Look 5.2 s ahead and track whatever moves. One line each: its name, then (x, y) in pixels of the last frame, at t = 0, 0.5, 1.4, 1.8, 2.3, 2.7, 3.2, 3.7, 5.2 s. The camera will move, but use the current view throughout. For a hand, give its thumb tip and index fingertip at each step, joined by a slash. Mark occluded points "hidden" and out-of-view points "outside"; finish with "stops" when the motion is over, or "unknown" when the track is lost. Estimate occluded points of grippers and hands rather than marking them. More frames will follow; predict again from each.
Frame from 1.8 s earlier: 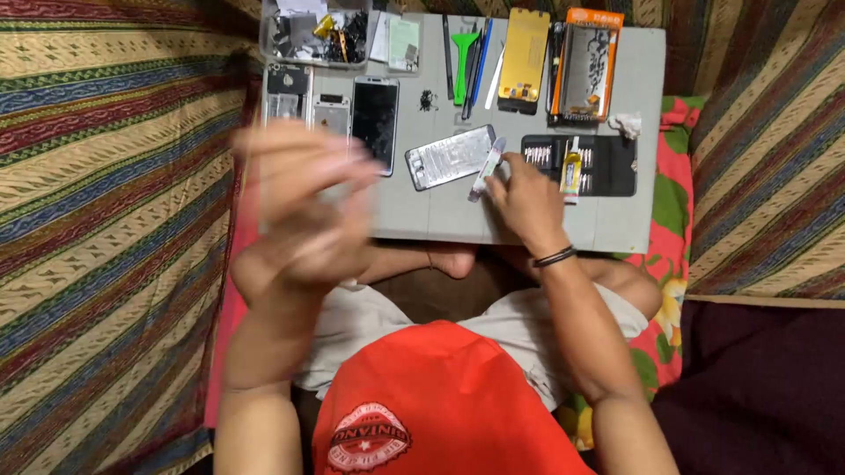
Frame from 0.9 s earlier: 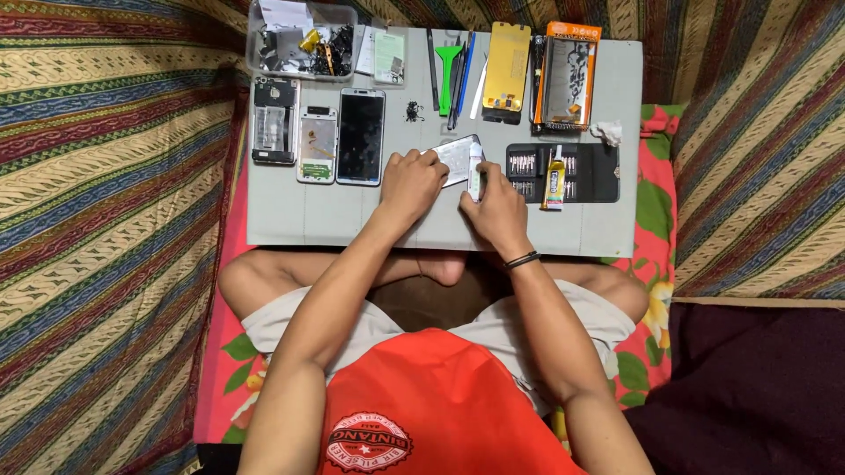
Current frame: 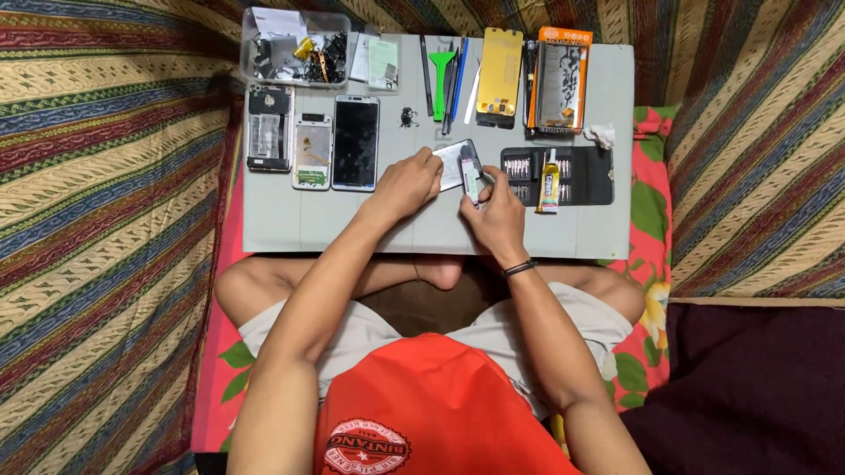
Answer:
flat metal scraper tool: (471, 178) (481, 182) (475, 175) (476, 177) (479, 177) (496, 169) (480, 182) (482, 185) (467, 200)
left hand: (434, 173)/(431, 173) (434, 170)/(430, 169) (421, 139)/(428, 139) (409, 121)/(417, 112) (398, 124)/(398, 115) (394, 119)/(394, 113) (432, 173)/(424, 149) (440, 190)/(427, 159) (438, 191)/(428, 164)
right hand: (467, 201)/(487, 169) (473, 198)/(482, 190) (477, 186)/(463, 185) (477, 186)/(464, 185) (477, 183)/(466, 183) (487, 178)/(498, 160) (446, 198)/(477, 159) (500, 165)/(471, 174) (452, 193)/(455, 194)

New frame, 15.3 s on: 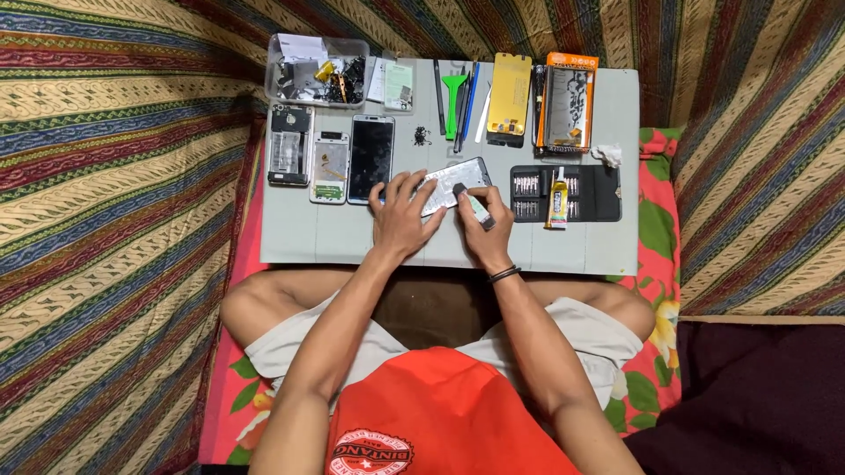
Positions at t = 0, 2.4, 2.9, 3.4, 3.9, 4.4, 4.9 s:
flat metal scraper tool: (474, 206) (482, 205) (482, 205) (469, 196) (486, 195) (486, 204) (503, 188)

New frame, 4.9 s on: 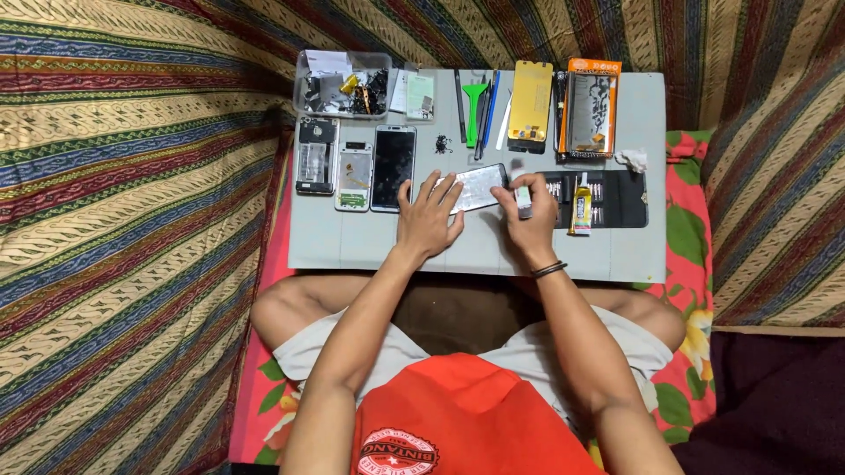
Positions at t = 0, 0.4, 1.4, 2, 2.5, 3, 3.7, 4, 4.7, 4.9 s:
flat metal scraper tool: (522, 191) (504, 193) (500, 202) (496, 205) stops
left hand: (460, 210)/(461, 184) (462, 209)/(461, 185) (463, 205)/(460, 180) (440, 146)/(435, 147) (436, 141)/(428, 144) (448, 163)/(442, 160) (460, 206)/(458, 190) stops
right hand: (499, 189)/(506, 185) (508, 179)/(493, 187) (490, 201)/(491, 193) (487, 203)/(489, 195) (486, 202)/(490, 194) (486, 201)/(492, 194) (482, 202)/(486, 200) stops

